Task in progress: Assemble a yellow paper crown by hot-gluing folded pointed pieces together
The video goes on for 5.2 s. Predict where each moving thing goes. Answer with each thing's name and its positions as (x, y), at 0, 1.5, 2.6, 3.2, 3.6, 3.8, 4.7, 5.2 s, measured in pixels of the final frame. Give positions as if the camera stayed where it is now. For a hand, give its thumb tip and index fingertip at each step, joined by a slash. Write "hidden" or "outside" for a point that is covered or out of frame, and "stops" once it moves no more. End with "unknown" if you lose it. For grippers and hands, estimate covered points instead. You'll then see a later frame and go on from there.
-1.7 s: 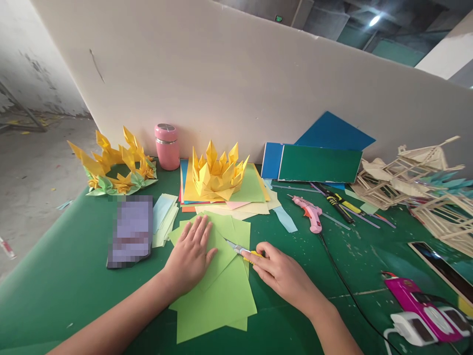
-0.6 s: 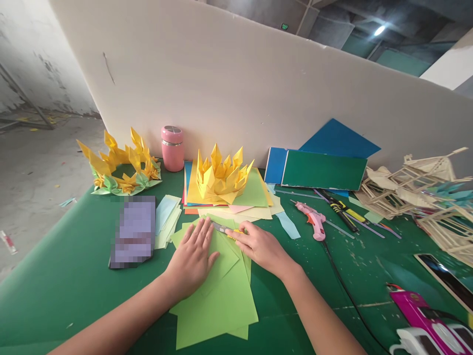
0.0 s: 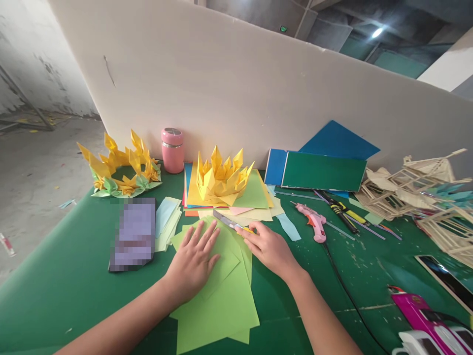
yellow utility knife: (242, 230) (270, 239) stops
light green paper sheet: (218, 306) (219, 290) (215, 287) (226, 260) (224, 277) (228, 261) (229, 250) (227, 252)
left hand: (218, 254)/(223, 231) (209, 244)/(217, 246) unknown
right hand: (248, 238)/(235, 228) (231, 241)/(238, 210) (257, 274)/(258, 249) (253, 231)/(254, 237) (248, 236)/(250, 234) (260, 232)/(262, 213) (231, 244)/(225, 237) (227, 244)/(223, 239)

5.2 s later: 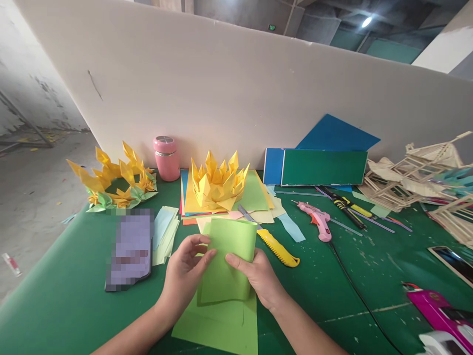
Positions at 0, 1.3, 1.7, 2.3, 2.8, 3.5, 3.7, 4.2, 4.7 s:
light green paper sheet: (228, 260) (227, 259) (223, 260) (215, 267) (215, 270) (212, 270) stops
left hand: (216, 250)/(208, 243) (213, 251)/(217, 236) (210, 245)/(212, 234) (206, 248)/(211, 238) (205, 250)/(212, 241) (201, 253)/(207, 253) (199, 254)/(206, 254) (200, 254)/(208, 256) (200, 253)/(210, 259)
right hand: (226, 254)/(222, 247) (224, 255)/(223, 246) (226, 252)/(225, 241) (220, 272)/(206, 269) (215, 277)/(203, 271) stops

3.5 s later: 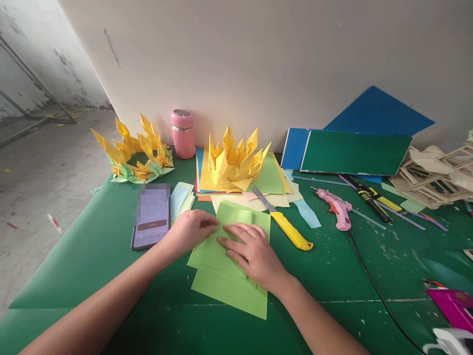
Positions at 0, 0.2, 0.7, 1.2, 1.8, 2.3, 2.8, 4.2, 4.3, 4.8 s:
yellow utility knife: (285, 225) (285, 225) (285, 225) (285, 225) (285, 225) (285, 225) (285, 225) (283, 219) (284, 220) (283, 247)
light green paper sheet: (224, 242) (223, 243) (223, 243) (223, 243) (223, 243) (229, 238) (229, 238) (226, 238) (222, 240) (210, 220)
left hand: (214, 226)/(219, 227) (212, 227)/(219, 228) (213, 227)/(220, 229) (213, 226)/(222, 232) (212, 227)/(220, 234) (213, 227)/(220, 232) (214, 227)/(220, 233) (211, 230)/(216, 226) (208, 232)/(212, 226) (198, 218)/(195, 208)
right hand: (227, 250)/(215, 240) (227, 249)/(215, 240) (227, 249)/(215, 239) (227, 250)/(214, 239) (226, 250)/(214, 239) (254, 224)/(248, 218) (243, 253)/(242, 233) (283, 221)/(282, 209) (287, 223)/(283, 208) (290, 252)/(269, 238)

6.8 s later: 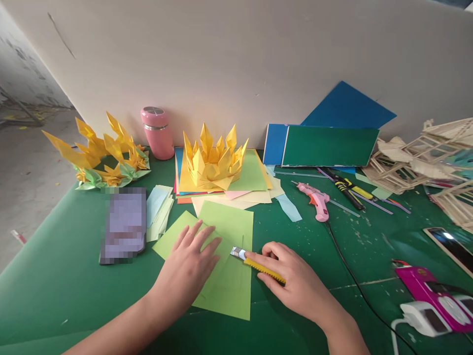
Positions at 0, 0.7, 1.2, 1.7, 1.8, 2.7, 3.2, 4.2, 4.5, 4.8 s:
yellow utility knife: (256, 265) (256, 262) (258, 260) (251, 249) (247, 244) (220, 224) (258, 220) (272, 213) stops
light green paper sheet: (192, 250) (193, 249) (191, 250) (190, 251) (189, 250) (188, 250) (187, 251) (187, 257) (187, 257) (160, 246)
light green paper sheet: (225, 266) (225, 266) (225, 266) (225, 266) (225, 266) (225, 266) (225, 266) (227, 256) (256, 214) (275, 187)
left hand: (215, 252)/(221, 241) (217, 258)/(219, 234) (217, 259)/(217, 232) (218, 259)/(215, 228) (219, 260)/(214, 227) (219, 259)/(210, 228) (217, 258)/(217, 230) (221, 262)/(220, 229) (220, 261)/(219, 230) (194, 226)/(211, 215)
right hand: (263, 271)/(243, 254) (260, 267)/(244, 253) (264, 263)/(248, 251) (255, 250)/(240, 240) (252, 247)/(238, 237) (226, 228)/(215, 221) (264, 220)/(254, 210) (242, 226)/(245, 206) (284, 203)/(300, 182) (290, 219)/(280, 209)

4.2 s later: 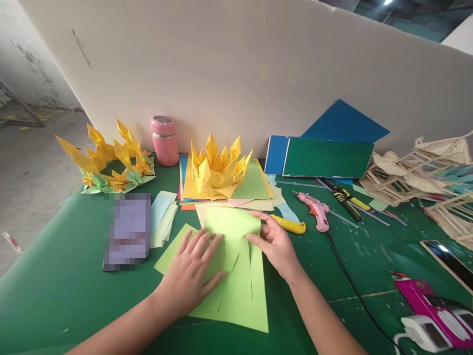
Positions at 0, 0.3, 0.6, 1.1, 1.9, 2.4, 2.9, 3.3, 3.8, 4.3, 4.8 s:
light green paper sheet: (195, 264) (195, 265) (173, 252) stops
light green paper sheet: (235, 264) (263, 223) (283, 198) (220, 258) (223, 267) (222, 253) (222, 255) (221, 256) (220, 256) (218, 253) (212, 253)
left hand: (225, 270)/(223, 236) (224, 269)/(223, 238) (200, 234)/(216, 222) (206, 238)/(207, 216) (223, 250)/(220, 248) (212, 244)/(217, 241) (210, 243)/(216, 247) (210, 243)/(212, 248) (206, 244)/(207, 224) (202, 239)/(214, 232) (197, 241)/(209, 233)
right hand: (246, 234)/(249, 214) (288, 213)/(303, 193) (296, 229)/(285, 219) (254, 252)/(253, 257) (245, 234)/(250, 221) (223, 250)/(229, 223) (221, 252)/(229, 224) (221, 252)/(227, 225) (220, 253)/(227, 226) (227, 241)/(241, 213) (219, 256)/(207, 248)

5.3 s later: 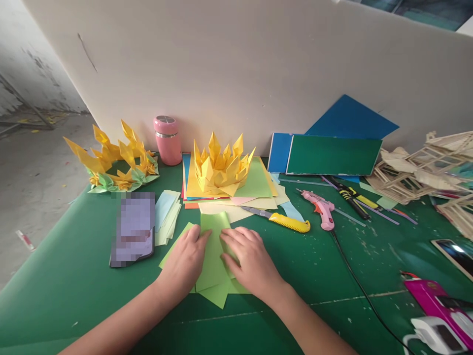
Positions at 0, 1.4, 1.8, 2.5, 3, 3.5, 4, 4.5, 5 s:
left hand: (196, 243)/(212, 237) (204, 238)/(208, 239) (213, 259)/(217, 244) (218, 260)/(217, 245) (219, 272)/(223, 242) (220, 277)/(227, 242) stops
right hand: (225, 251)/(215, 239) (229, 241)/(220, 222) (226, 247)/(218, 235) (224, 284)/(210, 277) (226, 285)/(214, 272) (228, 285)/(218, 265) (229, 286)/(217, 263) (229, 287)/(217, 266) (228, 285)/(218, 268)

